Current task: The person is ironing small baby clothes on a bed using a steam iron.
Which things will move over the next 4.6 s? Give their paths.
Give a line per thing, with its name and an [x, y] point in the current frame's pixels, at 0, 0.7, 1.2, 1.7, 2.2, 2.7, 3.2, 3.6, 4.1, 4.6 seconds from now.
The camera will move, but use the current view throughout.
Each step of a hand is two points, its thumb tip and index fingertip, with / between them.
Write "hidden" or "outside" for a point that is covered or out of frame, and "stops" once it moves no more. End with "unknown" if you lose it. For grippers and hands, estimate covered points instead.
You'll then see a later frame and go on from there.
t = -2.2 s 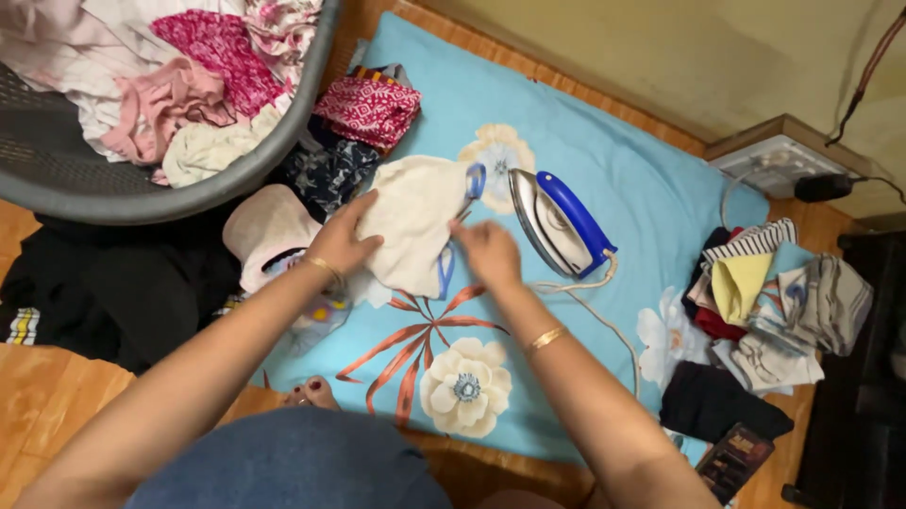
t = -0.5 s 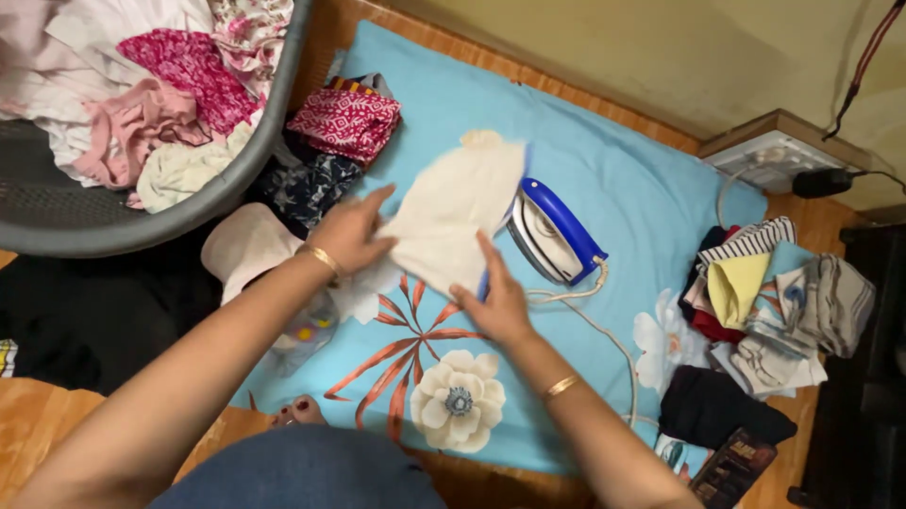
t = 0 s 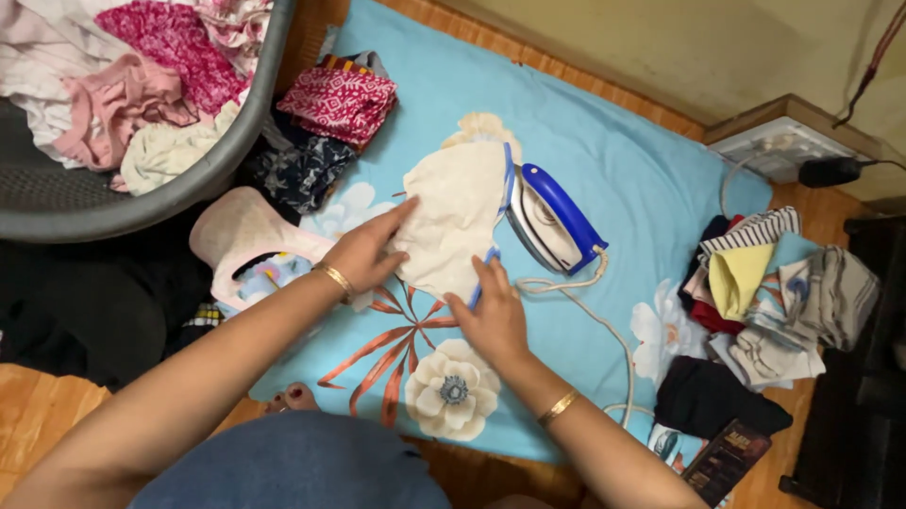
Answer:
white baby shorts with blue trim: [453, 216] [452, 224] [452, 209] [450, 208] [447, 203] [449, 199] [463, 193] [478, 196] [503, 201] [444, 276]
blue and white iron: [553, 219] [539, 218] [465, 251] [465, 244] [478, 243] [471, 242] [575, 235] [609, 250] [609, 250] [565, 231]
left hand: [404, 259]/[408, 196] [392, 244]/[384, 212] [378, 256]/[370, 251] [379, 254]/[371, 251] [377, 253]/[368, 249] [382, 236]/[369, 240] [421, 200]/[412, 182] [453, 198]/[497, 173] [426, 126]/[449, 110] [407, 271]/[381, 266]
right hand: [444, 300]/[477, 255] [543, 210]/[562, 184] [439, 273]/[461, 252] [436, 253]/[464, 239] [459, 246]/[487, 236] [450, 247]/[475, 233] [559, 223]/[599, 217] [494, 246]/[494, 205] [503, 296]/[517, 262] [552, 232]/[589, 211]

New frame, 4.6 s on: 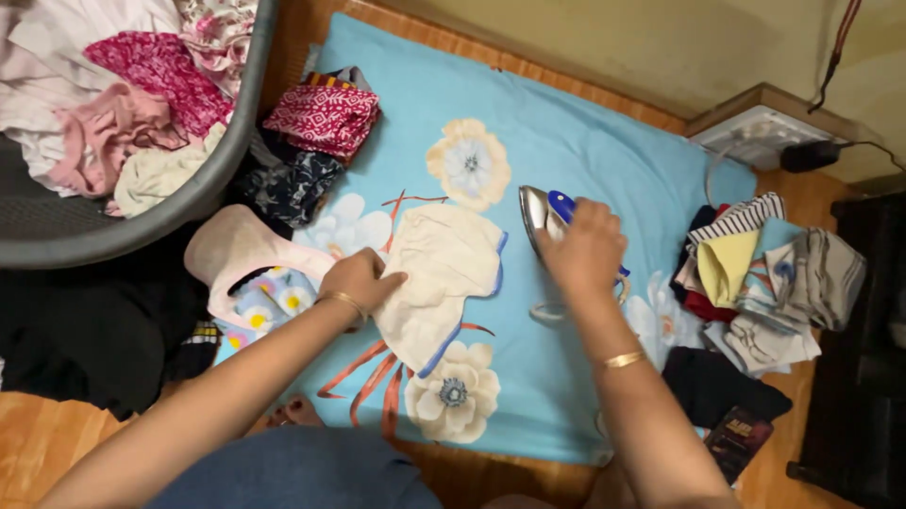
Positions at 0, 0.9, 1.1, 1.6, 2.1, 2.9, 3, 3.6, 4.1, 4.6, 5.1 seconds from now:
white baby shorts with blue trim: [439, 279] [416, 279] [409, 272] [398, 282] [392, 287] [458, 289] [465, 272] [415, 230] [404, 229] [413, 232] [417, 230]
blue and white iron: [555, 229] [476, 234] [470, 278] [449, 264] [437, 261] [555, 233] [553, 233] [460, 294] [425, 288] [431, 285] [545, 225]
left hand: [402, 275]/[376, 271] [377, 261]/[403, 236] [373, 260]/[402, 216] [362, 267]/[396, 218] [366, 246]/[366, 230] [439, 277]/[486, 244] [439, 267]/[484, 219] [374, 258]/[372, 204] [358, 244]/[365, 214] [363, 233]/[353, 237] [368, 252]/[361, 224]
right hand: [542, 231]/[577, 208] [460, 227]/[488, 217] [450, 291]/[474, 276] [433, 284]/[452, 262] [419, 273]/[440, 255] [535, 222]/[573, 217] [534, 223]/[572, 218] [435, 295]/[452, 272] [400, 306]/[425, 284] [405, 294]/[430, 280] [533, 216]/[574, 188]

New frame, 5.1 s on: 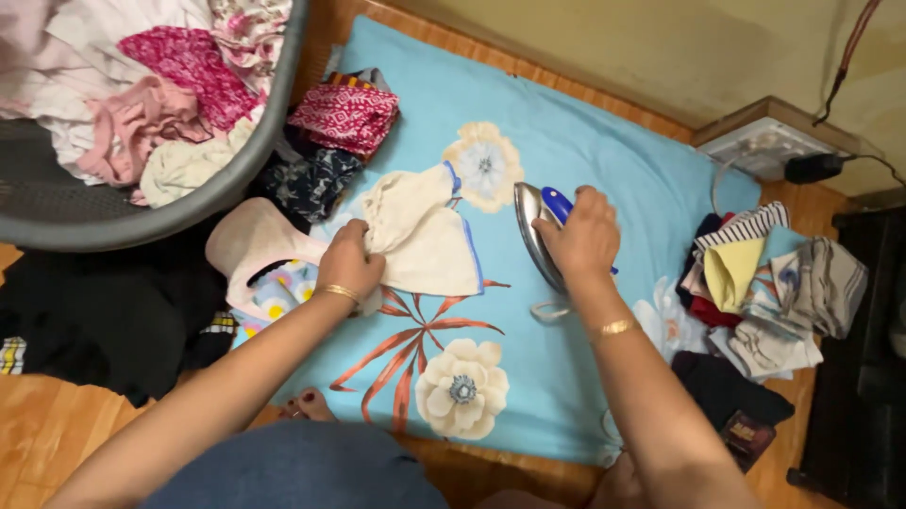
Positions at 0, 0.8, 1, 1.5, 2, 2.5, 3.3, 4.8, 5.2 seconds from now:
white baby shorts with blue trim: [420, 233] [436, 215] [433, 232] [443, 230] [455, 272] [446, 259] [405, 275] [441, 237] [422, 223]
blue and white iron: [549, 230] [574, 250] [574, 250] [574, 250] [574, 250] [555, 243] [421, 245] [565, 256] [412, 276]
left hand: [372, 255]/[365, 226] [407, 217]/[392, 204] [427, 248]/[419, 230] [439, 236]/[430, 211] [415, 245]/[405, 230] [405, 278]/[382, 281] [387, 289]/[379, 288] [397, 268]/[402, 266] [359, 252]/[354, 246]
right hand: [537, 222]/[577, 195] [460, 206]/[475, 195] [425, 240]/[437, 235] [430, 284]/[444, 239] [485, 279]/[482, 244] [547, 218]/[572, 215] [409, 216]/[433, 209] [555, 236]/[585, 237] [404, 275]/[424, 253]

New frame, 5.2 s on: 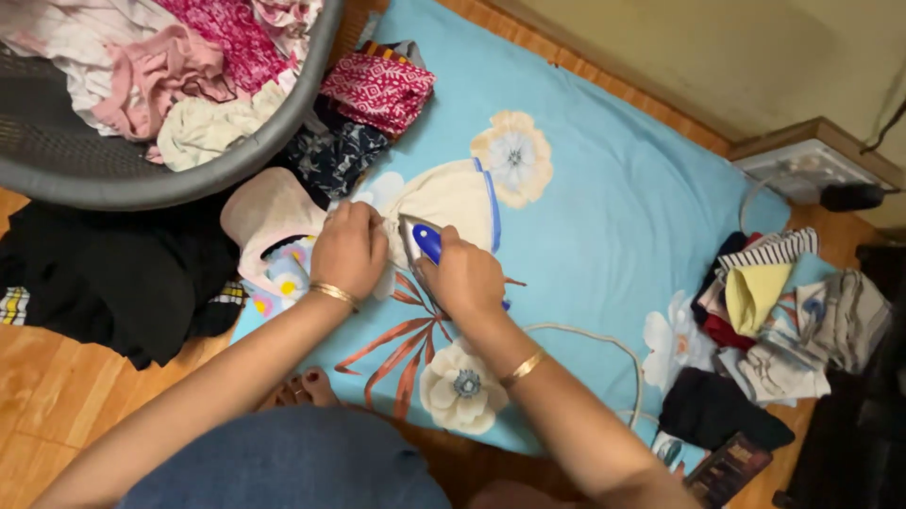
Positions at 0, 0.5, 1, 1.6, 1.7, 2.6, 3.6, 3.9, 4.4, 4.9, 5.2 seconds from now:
white baby shorts with blue trim: [446, 205] [412, 211] [444, 222] [440, 215] [437, 214] [430, 233] [420, 236] [420, 236] [375, 265] [410, 241] [430, 226]
blue and white iron: [430, 259] [451, 220] [566, 227] [580, 232] [580, 232] [580, 232] [580, 232] [567, 236] [384, 243] [456, 215] [530, 237]
left hand: [379, 229]/[373, 222] [391, 233]/[375, 230] [397, 235]/[388, 222] [393, 223]/[380, 220] [387, 219]/[374, 217] [386, 202]/[373, 162] [377, 246]/[370, 232] [393, 249]/[368, 232] [333, 223]/[328, 230] [392, 288]/[388, 264] [400, 266]/[399, 244]
right hand: [422, 257]/[444, 236] [437, 208]/[465, 196] [548, 206]/[581, 172] [469, 178]/[477, 162] [466, 169]/[471, 145] [472, 260]/[488, 241] [498, 205]/[518, 192] [564, 221]/[596, 208] [366, 251]/[393, 226] [449, 195]/[481, 193] [521, 214]/[556, 214]

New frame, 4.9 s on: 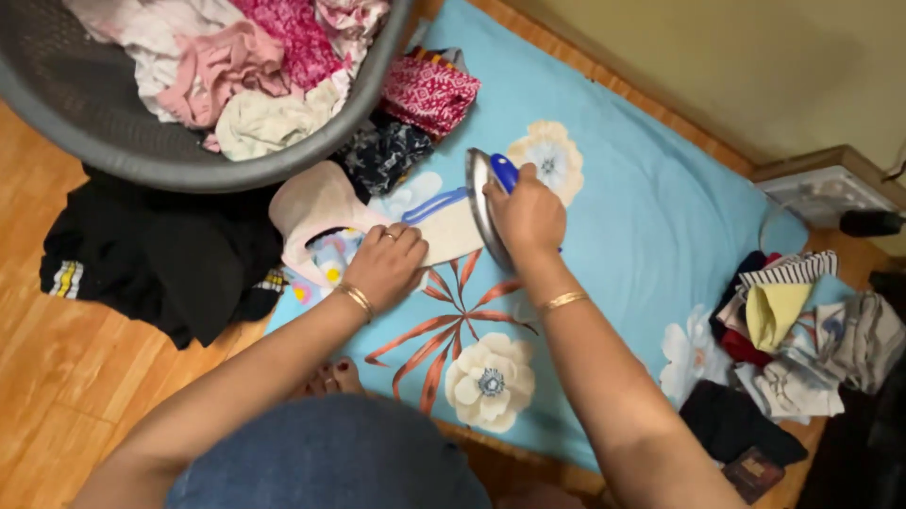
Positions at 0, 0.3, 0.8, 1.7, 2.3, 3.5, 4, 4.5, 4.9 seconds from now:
white baby shorts with blue trim: [443, 229] [465, 215] [461, 236] [454, 240] [462, 236] [453, 93] stops
blue and white iron: [495, 205] [565, 232] [569, 226] [498, 219] [580, 258] [610, 215] stops
cream printed baby pants: [276, 120] [276, 120] [276, 120] [276, 120] [276, 120] [256, 180] [319, 170] [497, 254] [482, 225]
left hand: [425, 274]/[423, 250] [436, 252]/[438, 230] [399, 209]/[386, 186] [446, 239]/[413, 217] [448, 232]/[431, 217] [147, 179]/[123, 158] [278, 209]/[171, 118] [446, 260]/[453, 235] [428, 292]/[432, 263]
right hand: [487, 186]/[518, 186] [556, 209]/[590, 211] [561, 206]/[591, 210] [482, 210]/[514, 205] [569, 238]/[600, 244] [321, 173]/[318, 165] [382, 210]/[396, 186] [559, 226]/[563, 196] [470, 287]/[475, 265]

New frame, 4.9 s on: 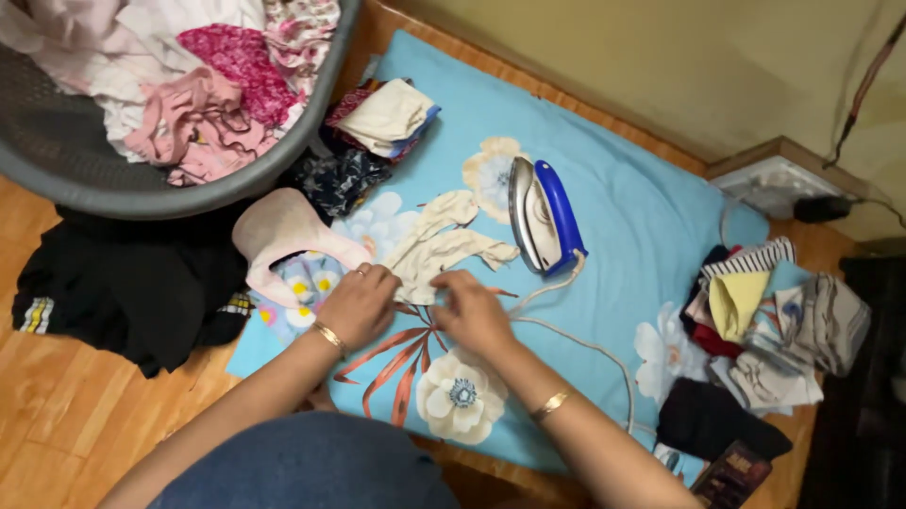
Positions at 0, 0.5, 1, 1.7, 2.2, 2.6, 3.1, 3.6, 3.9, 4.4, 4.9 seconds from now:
cream printed baby pants: [442, 247] [438, 260] [417, 250] [510, 221] [476, 255] [503, 266] [430, 222] [445, 229] [455, 258] [481, 243] [405, 220]
left hand: [396, 316]/[397, 287] [428, 274]/[429, 273] [383, 244]/[389, 227] [481, 334]/[493, 313] [498, 341]/[505, 328] [506, 344]/[523, 339] [344, 182]/[352, 196] [449, 259]/[407, 171] [394, 220]/[383, 185] [388, 238]/[388, 223] [440, 244]/[444, 225]
right hand: [434, 306]/[437, 285] [461, 271]/[452, 252] [467, 255]/[451, 250] [487, 220]/[473, 203] [443, 257]/[432, 208] [501, 200]/[483, 178] [554, 202]/[556, 197] [459, 217]/[437, 211] [451, 227]/[432, 240] [513, 223]/[487, 222] [424, 265]/[415, 278]

